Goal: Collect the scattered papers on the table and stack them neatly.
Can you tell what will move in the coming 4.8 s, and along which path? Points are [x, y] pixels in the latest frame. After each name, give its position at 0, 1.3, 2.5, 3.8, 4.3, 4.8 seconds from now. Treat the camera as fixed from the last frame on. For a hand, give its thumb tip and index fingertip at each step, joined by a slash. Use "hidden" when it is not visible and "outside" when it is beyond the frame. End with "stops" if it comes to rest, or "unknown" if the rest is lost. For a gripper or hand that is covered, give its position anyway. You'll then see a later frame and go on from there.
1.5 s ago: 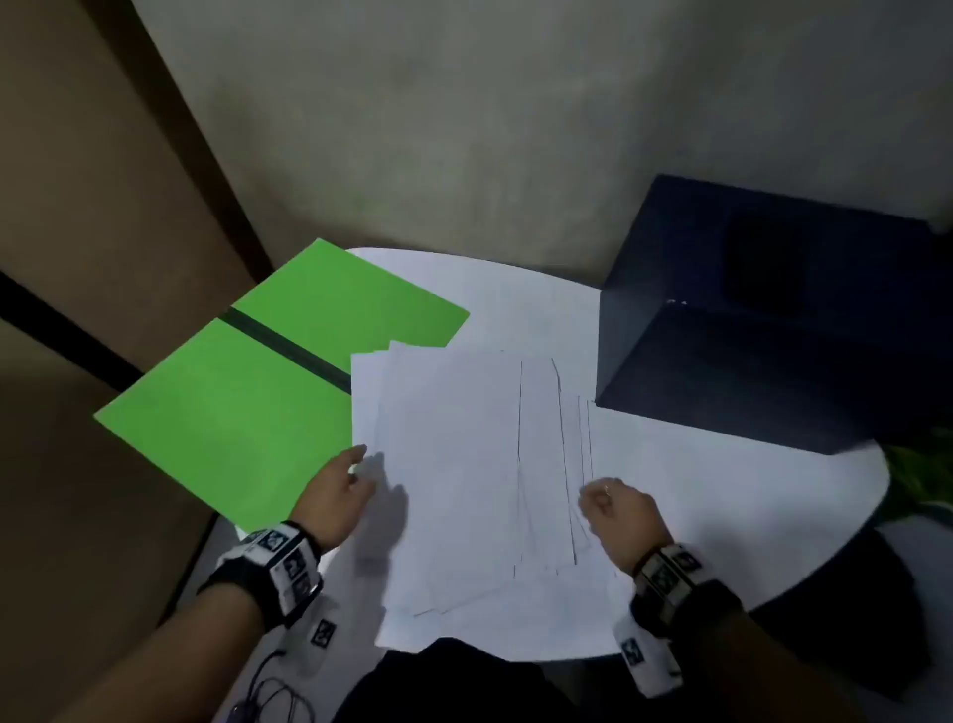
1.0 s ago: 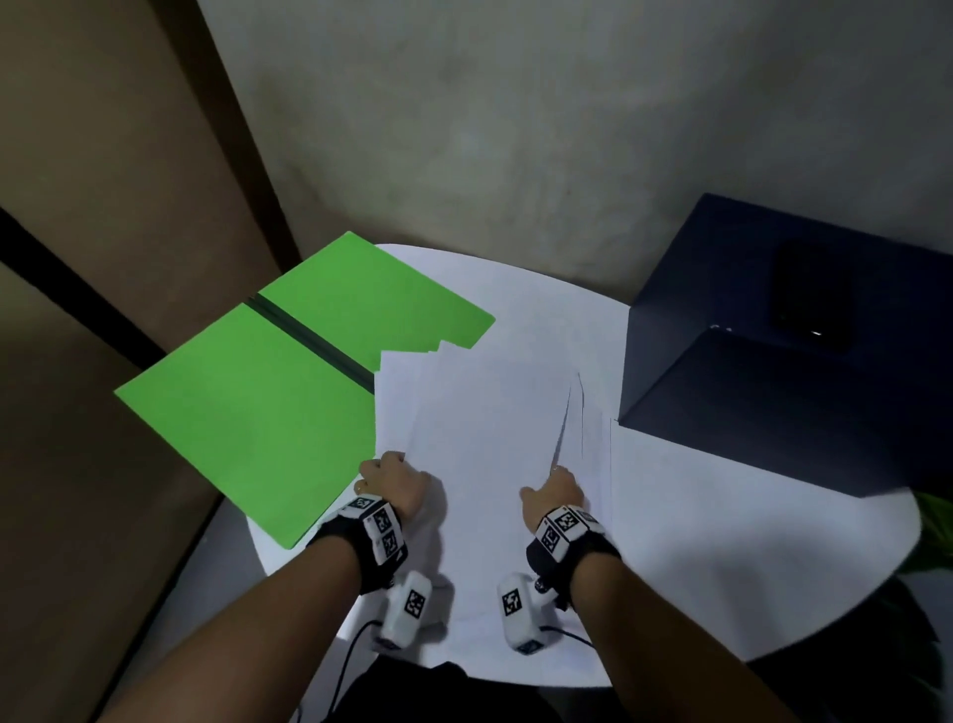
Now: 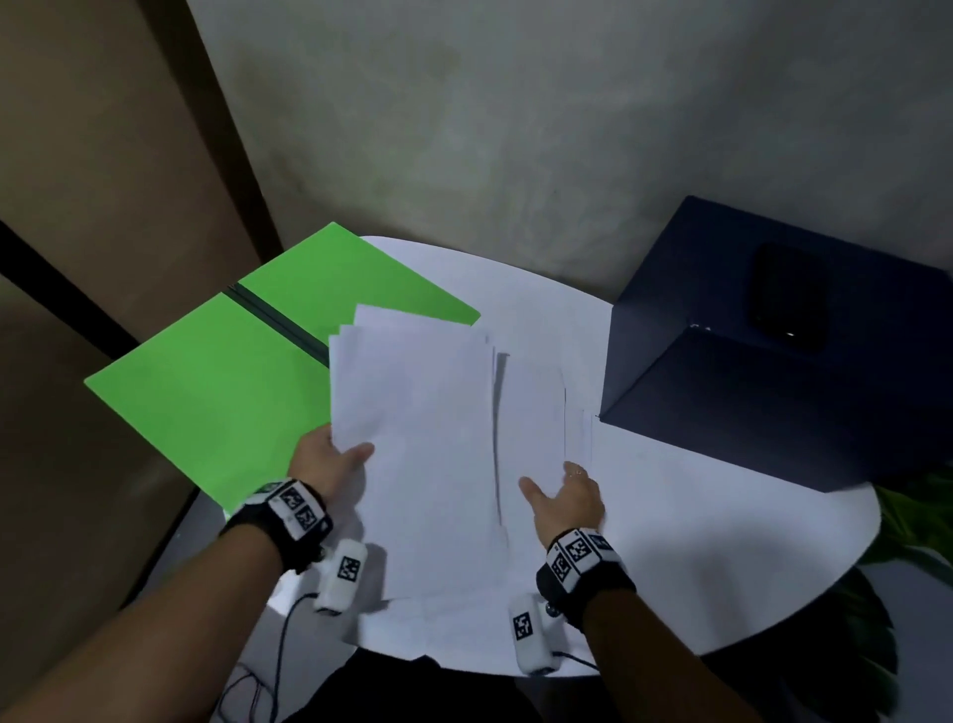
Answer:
stack of white papers: [417, 455] [409, 495] [371, 449] [410, 455] [387, 459] [353, 442]
left hand: [372, 445]/[368, 438] [368, 463]/[361, 450] [310, 453]/[300, 431] [324, 419]/[339, 442] [325, 454]/[313, 433] [291, 448]/[284, 425]
right hand: [520, 478]/[563, 467] [600, 363]/[626, 336] [477, 492]/[544, 458] [514, 413]/[536, 403] [504, 480]/[552, 459] [491, 490]/[524, 473]

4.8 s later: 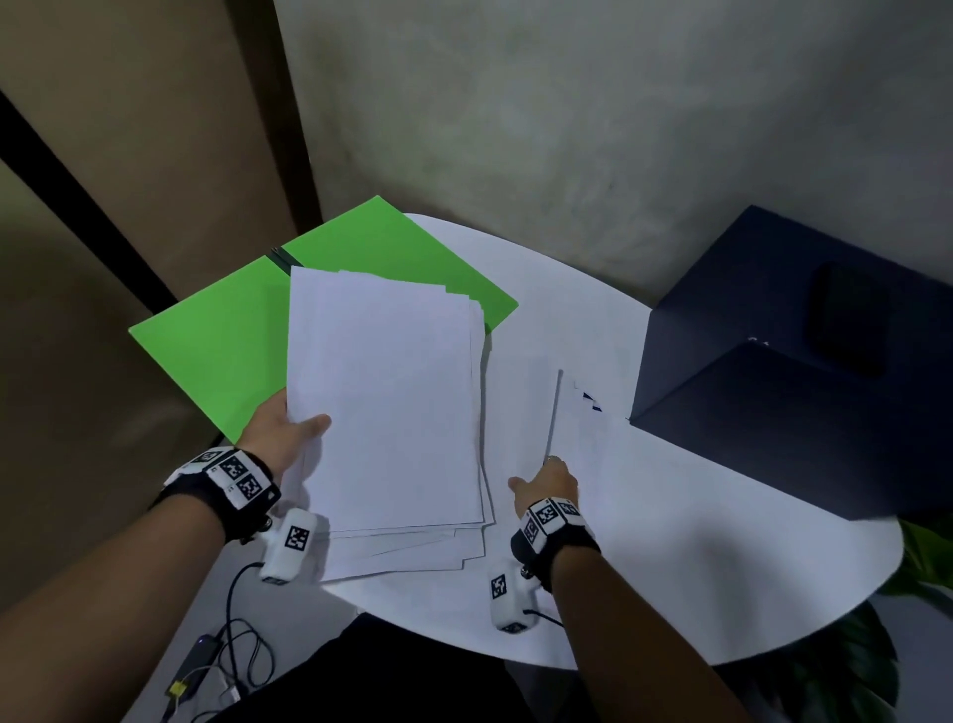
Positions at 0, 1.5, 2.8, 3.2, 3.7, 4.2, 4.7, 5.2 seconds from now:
stack of white papers: [387, 417] [379, 418] [388, 436] [394, 433] [396, 440] [397, 457] [429, 448] [412, 446]
left hand: [329, 417]/[323, 394] [324, 417]/[318, 392] [332, 424]/[318, 402] [338, 423]/[324, 404] [340, 427]/[323, 405] [369, 423]/[362, 412] [376, 435]/[361, 410] [360, 431]/[348, 410]
right hand: [518, 480]/[551, 467] [566, 454]/[582, 451] [545, 469]/[575, 467] [534, 461]/[574, 449] [656, 407]/[661, 402] [592, 390]/[596, 383] [538, 464]/[588, 459] [534, 476]/[575, 474]

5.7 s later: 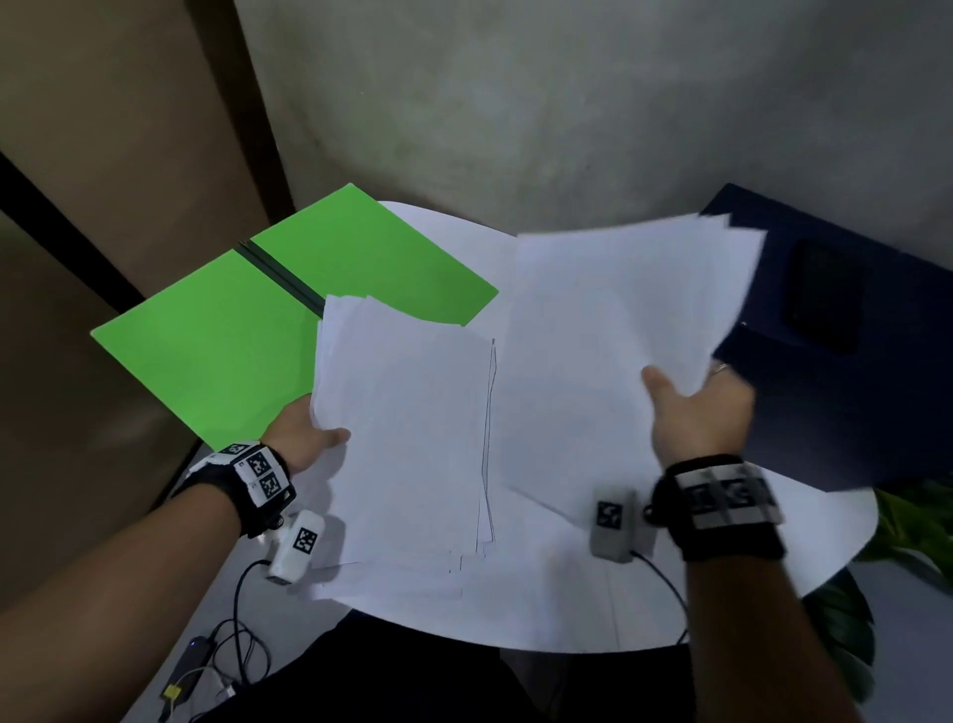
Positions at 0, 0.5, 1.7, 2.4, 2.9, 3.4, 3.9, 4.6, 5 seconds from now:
stack of white papers: [402, 440] [450, 469] [471, 340] [402, 392] [414, 453] [396, 473] [421, 453] [414, 456] [416, 468]
left hand: [347, 435]/[339, 405] [364, 391]/[361, 407] [401, 388]/[401, 378] [353, 413]/[328, 429] [371, 453]/[332, 465] [359, 398]/[354, 426] [368, 428]/[349, 417] [363, 436]/[339, 422] [338, 398]/[324, 423]
right hand: [646, 371]/[664, 364] [526, 430]/[560, 416] [506, 408]/[545, 394] [549, 459]/[559, 457] [649, 404]/[645, 406] [640, 344]/[634, 344] [544, 453]/[572, 437] [586, 433]/[610, 431] [517, 420]/[545, 403]

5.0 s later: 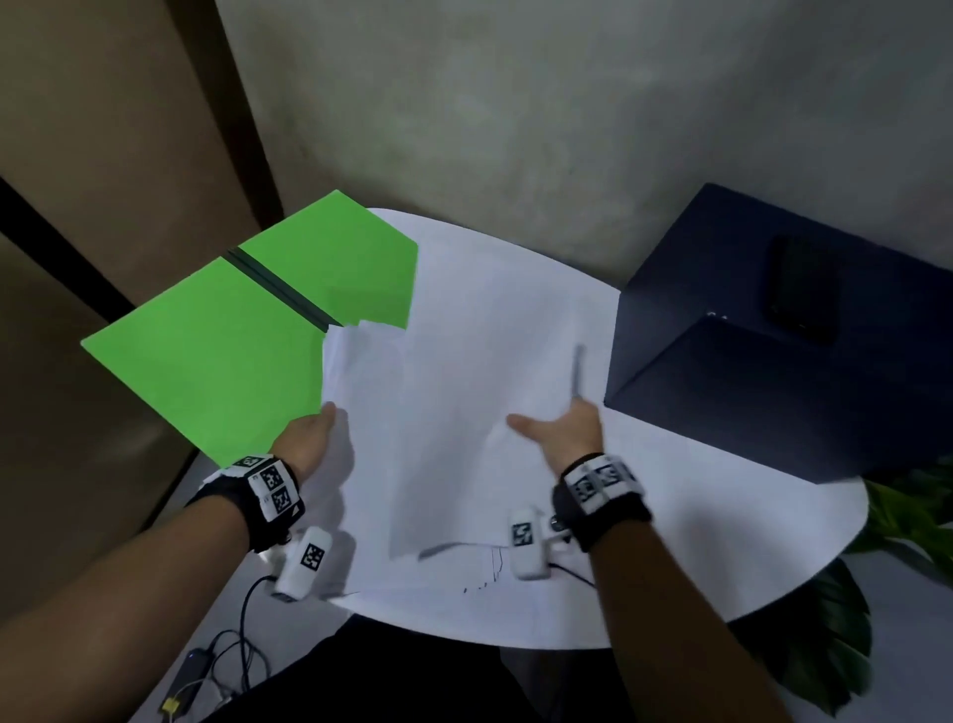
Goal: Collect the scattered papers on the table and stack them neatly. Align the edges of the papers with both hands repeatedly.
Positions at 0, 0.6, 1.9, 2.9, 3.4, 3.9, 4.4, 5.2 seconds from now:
stack of white papers: [410, 470] [415, 466] [418, 464] [469, 462] [474, 464] [486, 436] [534, 298] [535, 343]
left hand: [330, 402]/[317, 427] [362, 447]/[317, 419] [362, 445]/[327, 420] [392, 441]/[383, 436] [417, 404]/[398, 404] [432, 395]/[430, 388] [429, 296]/[431, 274] [487, 292]/[455, 256]
right hand: [507, 418]/[535, 401] [545, 454]/[585, 442] [526, 477]/[588, 467] [533, 422]/[557, 418] [552, 431]/[577, 414] [530, 421]/[579, 397] [603, 345]/[606, 366] [630, 292]/[660, 262]

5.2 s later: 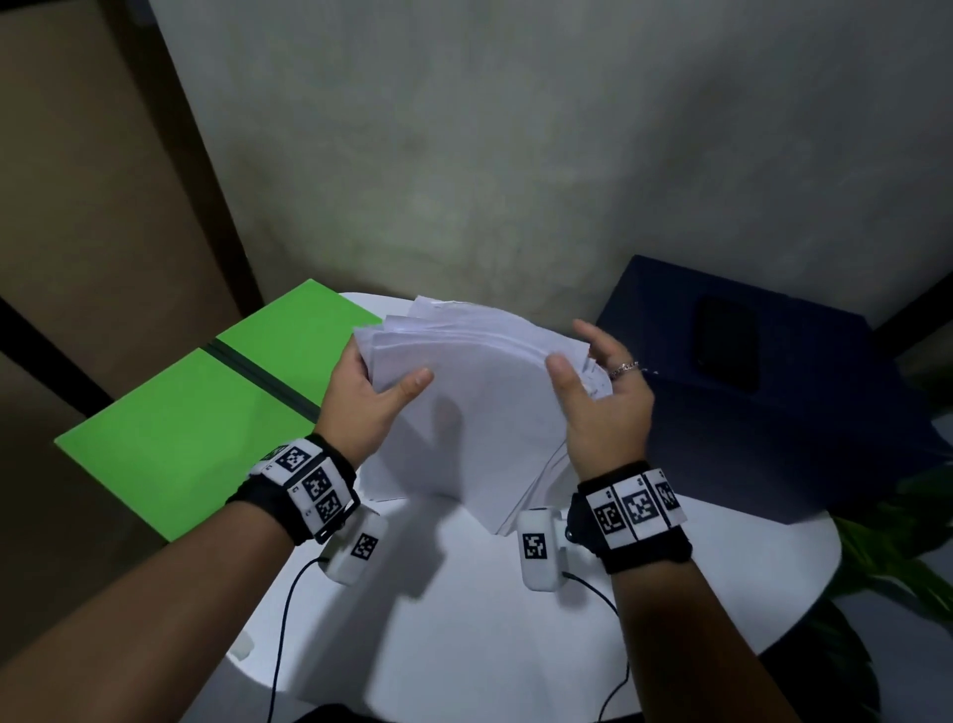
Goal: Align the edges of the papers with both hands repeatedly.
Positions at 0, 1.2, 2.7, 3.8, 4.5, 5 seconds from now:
stack of white papers: [476, 410] [486, 422] [486, 433] [486, 432] [486, 426] [478, 416]
left hand: [429, 368]/[404, 337] [425, 330]/[416, 319] [450, 413]/[419, 358] [442, 405]/[399, 361] [439, 363]/[426, 336] [431, 367]/[423, 346]
right hand: [552, 360]/[574, 332] [551, 400]/[571, 378] [537, 425]/[580, 383] [557, 404]/[589, 382] [548, 408]/[568, 394] [559, 398]/[578, 382]

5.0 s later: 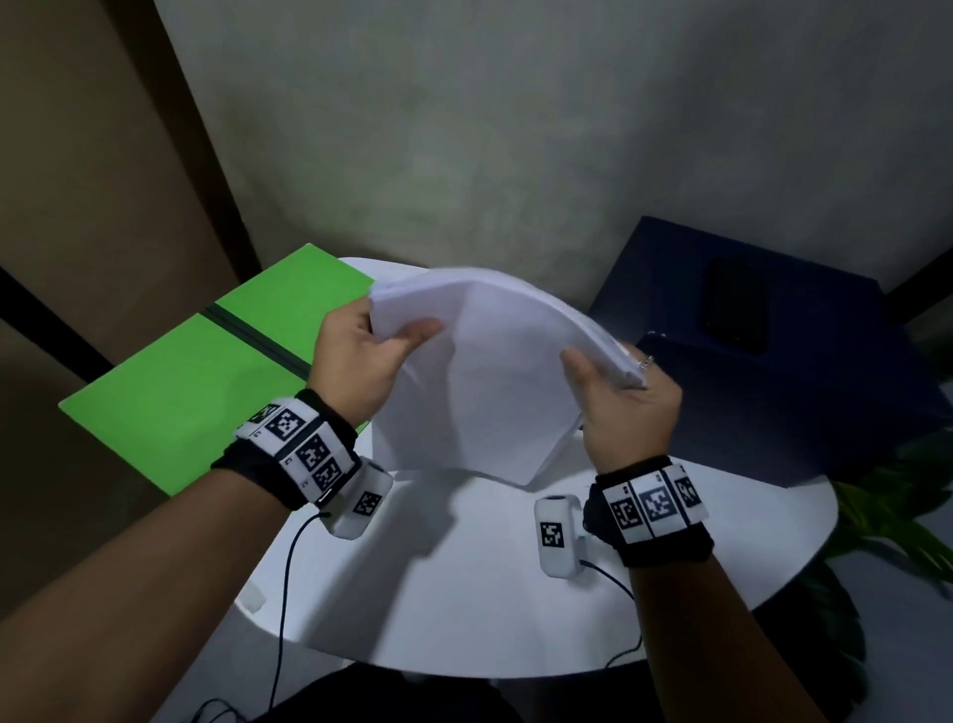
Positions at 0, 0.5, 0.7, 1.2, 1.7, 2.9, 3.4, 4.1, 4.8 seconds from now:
stack of white papers: [484, 376] [484, 393] [491, 398] [501, 400] [500, 393] [498, 408] [504, 381] [479, 359] [510, 367]
left hand: [435, 326]/[427, 305] [436, 395]/[415, 363] [443, 373]/[398, 333] [417, 290]/[422, 296] [419, 281]/[429, 281] [467, 312]/[475, 285] [451, 364]/[428, 323] [422, 300]/[406, 309] [445, 353]/[384, 265]
right hand: [566, 357]/[586, 340] [536, 409]/[563, 402] [546, 392]/[587, 364] [602, 354]/[607, 332] [600, 341]/[598, 327] [558, 376]/[583, 355] [570, 382]/[597, 358] [550, 347]/[616, 307] [559, 370]/[569, 360]

